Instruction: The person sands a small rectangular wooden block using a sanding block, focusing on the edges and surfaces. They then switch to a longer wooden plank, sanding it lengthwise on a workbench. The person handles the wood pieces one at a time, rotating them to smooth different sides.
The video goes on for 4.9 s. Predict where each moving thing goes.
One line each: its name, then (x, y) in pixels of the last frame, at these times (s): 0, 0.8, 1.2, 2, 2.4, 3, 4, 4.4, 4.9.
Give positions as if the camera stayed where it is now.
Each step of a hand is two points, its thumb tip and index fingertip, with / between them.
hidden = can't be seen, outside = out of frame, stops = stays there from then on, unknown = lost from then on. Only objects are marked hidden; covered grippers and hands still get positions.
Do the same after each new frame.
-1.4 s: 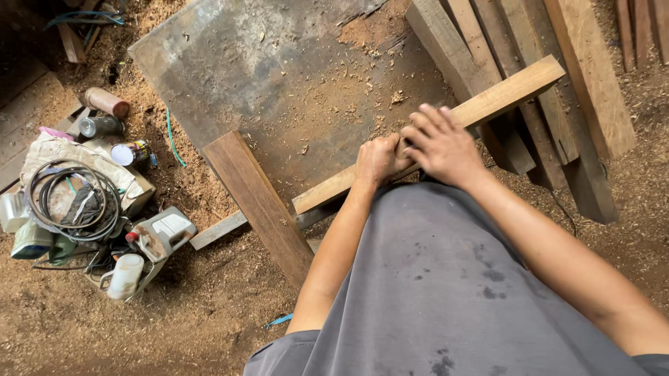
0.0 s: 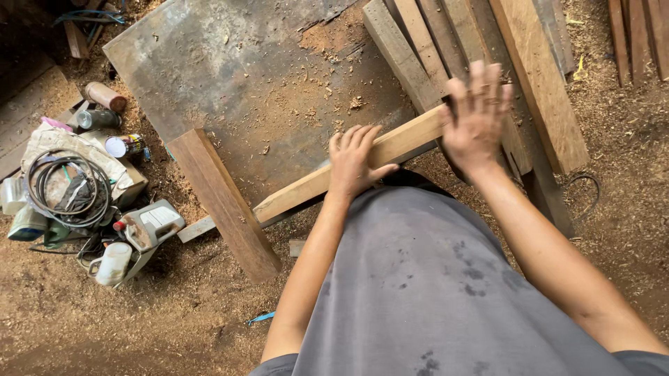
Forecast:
long squared wooden beam: (387, 149) (376, 153) (377, 147) (384, 194) (278, 345) outside outside outside outside
dark folded piece of sandpaper: (450, 104) (476, 84) hidden hidden hidden outside outside outside hidden
left hand: (396, 168)/(376, 126) (404, 154)/(412, 117) (405, 153)/(410, 117) (416, 218)/(365, 166) (332, 364)/(254, 313) outside/(197, 324) outside outside outside
right hand: (442, 102)/(455, 70) (461, 91)/(477, 61) (463, 91)/(468, 57) (460, 256)/(388, 155) outside/(227, 333) outside outside outside outside

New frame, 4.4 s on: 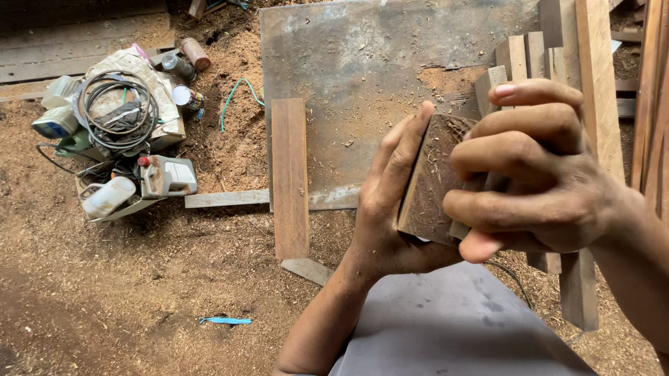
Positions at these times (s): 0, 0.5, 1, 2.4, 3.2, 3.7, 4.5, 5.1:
long squared wooden beam: (433, 180) (446, 186) (442, 183) (440, 197) (442, 210) (471, 211) (466, 207) (466, 207)
dark folded piece of sandpaper: (476, 188) hidden hidden (488, 205) hidden hidden hidden hidden
left hand: (487, 239)/(417, 120) (483, 236)/(423, 124) (482, 231)/(421, 123) (485, 251)/(418, 131) (485, 254)/(444, 143) (491, 253)/(457, 145) (491, 257)/(462, 145) (500, 254)/(460, 139)
right hand: (455, 261)/(452, 207) (460, 243)/(475, 193) (446, 282)/(469, 233) (478, 300)/(470, 227) (440, 295)/(475, 246) (446, 324)/(482, 288) (453, 313)/(488, 281) (460, 277)/(488, 226)

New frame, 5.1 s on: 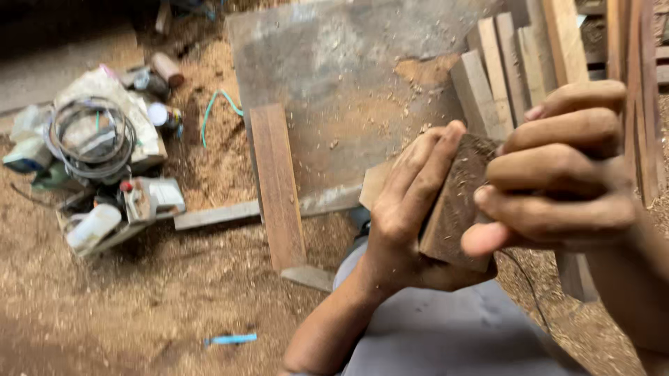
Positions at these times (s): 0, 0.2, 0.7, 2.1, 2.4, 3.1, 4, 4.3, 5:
long squared wooden beam: (458, 204) (448, 182) (459, 196) (471, 219) (466, 210) (468, 207) (478, 216) (461, 215) (465, 212)
dark folded piece of sandpaper: hidden (507, 173) hidden (506, 231) (516, 190) (512, 185) (522, 207) (508, 181) (525, 191)
left hand: (497, 246)/(443, 139) (491, 228)/(423, 121) (491, 251)/(447, 137) (495, 260)/(449, 154) (499, 263)/(445, 151) (497, 259)/(446, 144) (502, 253)/(460, 146) (502, 255)/(452, 145) (506, 256)/(453, 150)
right hand: (462, 276)/(481, 221) (485, 256)/(472, 185) (461, 334)/(469, 270) (464, 334)/(475, 295) (477, 285)/(485, 253) (484, 270)/(485, 274) (485, 351)/(490, 289) (509, 280)/(487, 199) (484, 269)/(498, 195)

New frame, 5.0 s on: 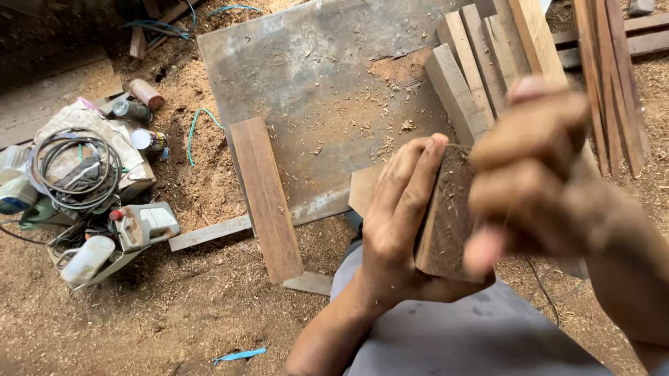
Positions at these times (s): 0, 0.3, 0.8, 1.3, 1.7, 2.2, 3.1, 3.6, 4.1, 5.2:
long squared wooden beam: (447, 214) (462, 211) (441, 214) (461, 221) (464, 213) (462, 207) (435, 217) (440, 219) (444, 225) (462, 215)
dark folded piece of sandpaper: (502, 191) (509, 193) (486, 233) (512, 289) (509, 191) (482, 337) (487, 237) (500, 236) (489, 230) (502, 313)
left hand: (492, 254)/(428, 153) (489, 252)/(433, 152) (478, 237)/(423, 146) (497, 256)/(440, 155) (494, 258)/(437, 159) (494, 249)/(441, 156) (484, 222)/(429, 140) (486, 236)/(431, 146) (485, 236)/(436, 148) (510, 259)/(458, 160)
right hand: (469, 274)/(477, 196) (479, 238)/(490, 163) (489, 323)/(474, 195) (501, 353)/(493, 262) (483, 254)/(491, 165) outside/(474, 316) (459, 316)/(464, 221) (468, 302)/(477, 222) (458, 286)/(471, 207) (479, 367)/(486, 292)

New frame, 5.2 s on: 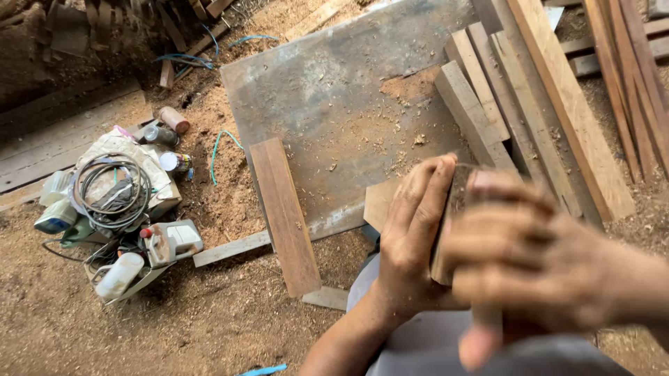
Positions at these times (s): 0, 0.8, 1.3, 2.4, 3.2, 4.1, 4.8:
long squared wooden beam: (447, 219) (449, 223) (448, 223) (428, 205) (465, 184) (433, 203) (429, 196)
dark folded piece of sandpaper: (487, 308) (483, 226) (477, 240) (476, 200) (461, 259) (450, 201) (449, 150)
left hand: (496, 259)/(439, 169) (489, 249)/(434, 169) (493, 246)/(437, 164) (462, 225)/(401, 153) (470, 210)/(439, 153) (471, 245)/(417, 164) (481, 218)/(407, 133)
right hand: (469, 361)/(470, 289) (448, 259)/(472, 202) (458, 265)/(470, 210) (445, 255)/(454, 178) (453, 371)/(442, 293) (420, 244)/(440, 164) (432, 222)/(405, 132)

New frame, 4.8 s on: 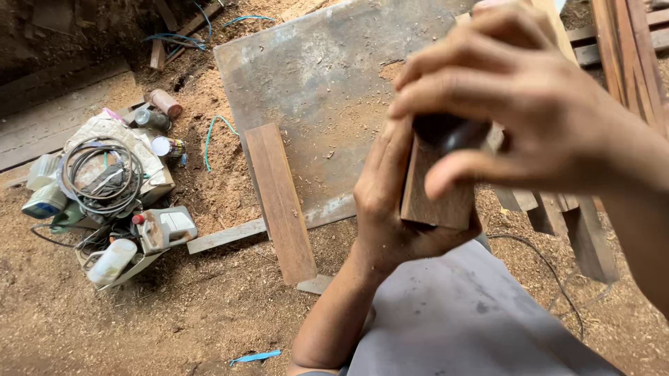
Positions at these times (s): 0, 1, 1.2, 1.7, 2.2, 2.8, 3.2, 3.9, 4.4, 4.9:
long squared wooden beam: (429, 180) (438, 155) (443, 169) (435, 205) (403, 226) (419, 153) (422, 177) (427, 173) (439, 188) (446, 195)
dark folded piece of sandpaper: (452, 131) (473, 225) (471, 208) (447, 146) (434, 194) (449, 207) (479, 148) (479, 207) (482, 213) (485, 218)
left hand: (481, 204)/(408, 113) (472, 221)/(411, 134) (469, 227)/(409, 134) (463, 216)/(417, 143) (454, 226)/(409, 134) (460, 214)/(394, 121) (459, 194)/(399, 114) (472, 211)/(406, 119) (471, 211)/(417, 129) (479, 237)/(419, 139)
right hand: (430, 207)/(405, 111) (478, 258)/(430, 230) (467, 257)/(430, 235) (463, 191)/(428, 151) (451, 259)/(421, 213) (461, 234)/(420, 177) (482, 183)/(454, 185) (451, 289)/(448, 243) (462, 218)/(461, 193) (453, 323)/(455, 283)

